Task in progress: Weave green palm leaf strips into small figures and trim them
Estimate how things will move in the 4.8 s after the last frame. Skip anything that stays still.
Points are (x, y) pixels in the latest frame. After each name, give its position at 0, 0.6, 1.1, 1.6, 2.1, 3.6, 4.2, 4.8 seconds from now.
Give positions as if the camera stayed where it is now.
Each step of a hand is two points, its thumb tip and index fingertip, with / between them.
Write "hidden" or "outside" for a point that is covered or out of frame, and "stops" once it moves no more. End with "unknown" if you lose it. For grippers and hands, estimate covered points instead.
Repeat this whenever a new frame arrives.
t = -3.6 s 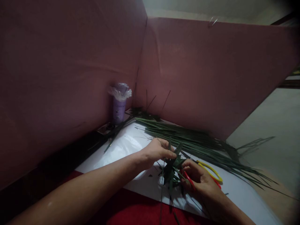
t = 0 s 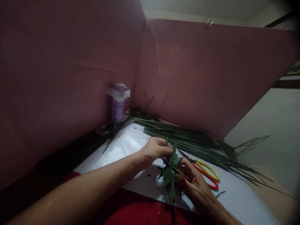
woven green palm leaf figure: (171, 169) (172, 170) (171, 171) (172, 171) (172, 172) (178, 185) (175, 174) (178, 178)
small red-handled scissors: (182, 175) (182, 175) (182, 174) (182, 173) (185, 171) (186, 160) (192, 163) (191, 163)
left hand: (176, 151)/(171, 151) (177, 154)/(173, 153) (177, 153)/(173, 154) (178, 153)/(175, 154) (180, 154)/(176, 160) (183, 180)/(180, 177) (180, 168)/(178, 164) (180, 172)/(179, 170)
right hand: (176, 173)/(175, 170) (176, 174)/(171, 162) (176, 172)/(171, 164) (176, 171)/(177, 167) (178, 171)/(179, 165) (182, 161)/(179, 157) (188, 159)/(185, 153) (185, 164)/(184, 155)

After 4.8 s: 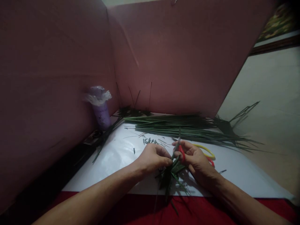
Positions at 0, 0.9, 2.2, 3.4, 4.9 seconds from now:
woven green palm leaf figure: (171, 169) (170, 171) (171, 180) (172, 179) (171, 175)
left hand: (171, 163)/(171, 161) (171, 165)/(168, 153) (177, 172)/(172, 163) (171, 166)/(172, 163) (172, 165)/(171, 165)
right hand: (175, 153)/(174, 144) (174, 155)/(173, 146) (175, 162)/(174, 152) (175, 160)/(175, 151) (175, 159)/(175, 150)

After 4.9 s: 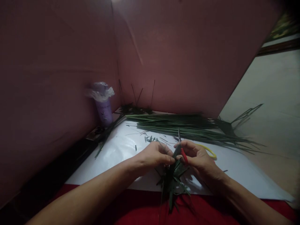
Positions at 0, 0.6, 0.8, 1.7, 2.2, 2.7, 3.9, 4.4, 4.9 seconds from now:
woven green palm leaf figure: (172, 172) (169, 165) (166, 158) (162, 156) (164, 157) (164, 158) (167, 163) stops
small red-handled scissors: (183, 153) (183, 150) (179, 153) (178, 161) (178, 161) (179, 161) (180, 164) stops
left hand: (175, 163)/(173, 162) (174, 155)/(173, 156) (169, 147)/(167, 147) stops
right hand: (177, 157)/(177, 148) (177, 153)/(176, 145) (175, 157)/(173, 149) (175, 168)/(173, 160) (174, 166)/(173, 160) (175, 167)/(174, 160) (173, 168)/(174, 161) stops

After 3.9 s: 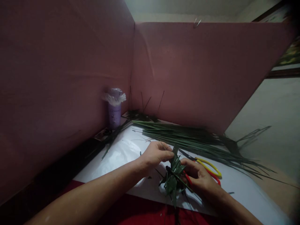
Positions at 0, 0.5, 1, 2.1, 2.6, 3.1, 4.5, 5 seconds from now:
small red-handled scissors: (186, 176) (187, 177) (187, 176) (188, 174) (186, 168) (185, 163) stops
left hand: (175, 156)/(173, 154) (177, 155)/(174, 155) (177, 156)/(174, 155) (177, 159)/(175, 158) (175, 152)/(171, 154) (174, 151)/(170, 151) (177, 164)/(180, 163) (178, 166)/(177, 161)
right hand: (179, 179)/(179, 172) (179, 179)/(179, 172) (179, 178)/(181, 173) (181, 177)/(180, 173) (186, 165)/(178, 156) (186, 158)/(178, 158) (183, 165)/(185, 166) (182, 166)/(184, 168)

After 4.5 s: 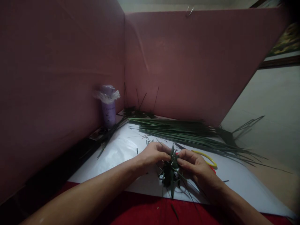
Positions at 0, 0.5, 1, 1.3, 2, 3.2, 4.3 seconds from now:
woven green palm leaf figure: (172, 167) (171, 169) (172, 168) (172, 159) (174, 153) (175, 153) (180, 150)
left hand: (172, 159)/(175, 157) (173, 160)/(172, 156) (171, 156)/(170, 150) (165, 144)/(164, 141) (169, 153)/(168, 149) (173, 144)/(169, 148) (170, 164)/(188, 141)
right hand: (178, 159)/(180, 160) (177, 160)/(180, 162) (178, 160)/(180, 161) (182, 153)/(183, 156) (184, 151)/(184, 151) (184, 150)/(183, 154) (187, 147)/(186, 149)

